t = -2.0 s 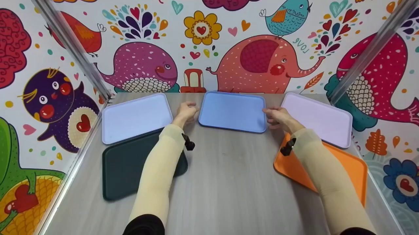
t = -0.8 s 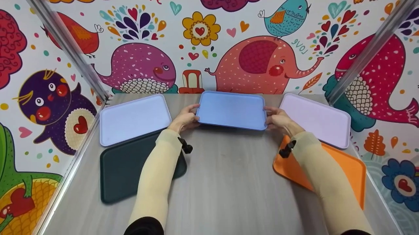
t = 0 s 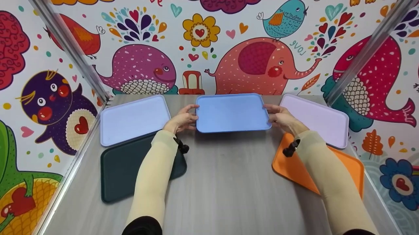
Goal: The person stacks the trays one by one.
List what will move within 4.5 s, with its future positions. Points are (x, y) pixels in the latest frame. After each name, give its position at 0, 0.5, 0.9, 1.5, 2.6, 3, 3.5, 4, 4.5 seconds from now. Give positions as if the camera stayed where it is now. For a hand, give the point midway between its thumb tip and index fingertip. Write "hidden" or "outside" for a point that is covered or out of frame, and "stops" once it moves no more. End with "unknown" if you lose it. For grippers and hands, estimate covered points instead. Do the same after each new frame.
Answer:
blue plastic tray: (232, 113) (231, 113) (225, 107) (228, 105) (226, 107) (221, 109) (224, 112) (226, 111) (227, 119)
left hand: (199, 115) (197, 116) (192, 114) (197, 116) (186, 103) (189, 97) (199, 104) (200, 110) (204, 120)
right hand: (265, 115) (264, 114) (265, 112) (245, 120) (250, 116) (250, 111) (252, 109) (250, 108) (249, 117)

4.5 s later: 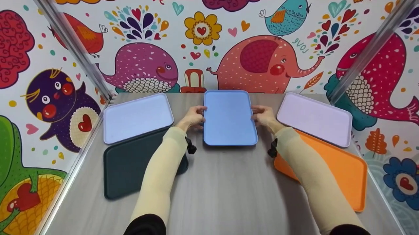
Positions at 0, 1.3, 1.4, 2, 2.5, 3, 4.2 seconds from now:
dark green tray: (137, 163) (137, 163) (137, 163) (137, 163) (137, 163) (137, 163) (148, 159)
left hand: (205, 118) (203, 119) (201, 120) (186, 124) (167, 134) (131, 147) (105, 165)
right hand: (251, 115) (253, 115) (251, 113) (234, 117) (212, 125) (194, 134) (179, 148)

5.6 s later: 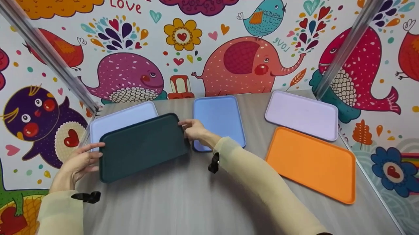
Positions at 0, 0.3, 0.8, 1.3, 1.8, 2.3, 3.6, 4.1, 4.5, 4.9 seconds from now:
dark green tray: (143, 146) (145, 140) (142, 125) (145, 118) (147, 118) (150, 118) (151, 123) (160, 120) (172, 118) (184, 117)
left hand: (104, 152) (104, 144) (105, 137) (112, 139) (119, 141) (115, 138) (125, 124) (135, 121) (146, 120) (159, 120)
right hand: (182, 134) (184, 127) (181, 122) (167, 125) (168, 127) (170, 125) (177, 123) (188, 121) (199, 118) (211, 116)

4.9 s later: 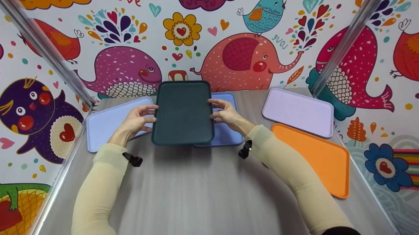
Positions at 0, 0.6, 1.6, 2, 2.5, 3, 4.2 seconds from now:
dark green tray: (183, 112) (205, 113) (216, 119) stops
left hand: (157, 115) (180, 116) (192, 123) (193, 122) (194, 122) (205, 113) (243, 119)
right hand: (209, 112) (228, 113) (238, 120) (239, 119) (239, 122) (251, 127) (305, 138)

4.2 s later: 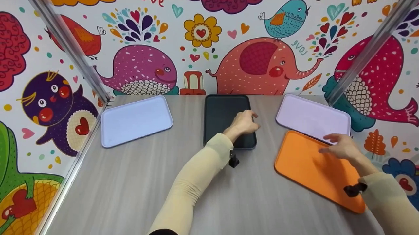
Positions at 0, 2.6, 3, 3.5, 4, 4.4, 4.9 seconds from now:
orange tray: (319, 169) (320, 150) (318, 142) (306, 117) (306, 111) (301, 110) (296, 111)
left hand: (258, 124) (280, 132) (276, 127) (271, 116) (271, 116) (268, 115) (263, 114)

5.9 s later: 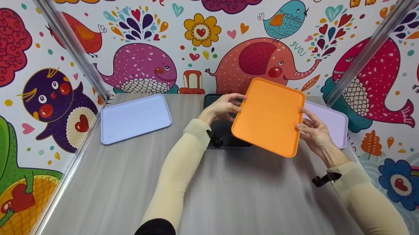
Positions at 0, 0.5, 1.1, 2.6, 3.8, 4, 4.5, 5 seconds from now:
orange tray: (270, 116) (255, 112) (233, 115) (228, 118) stops
left hand: (245, 107) (231, 109) (209, 118) (195, 121) (112, 120) (108, 123) (109, 125) (105, 129)
right hand: (298, 118) (282, 113) (254, 114) (236, 113) (176, 115) (173, 117) (166, 119) (168, 121)

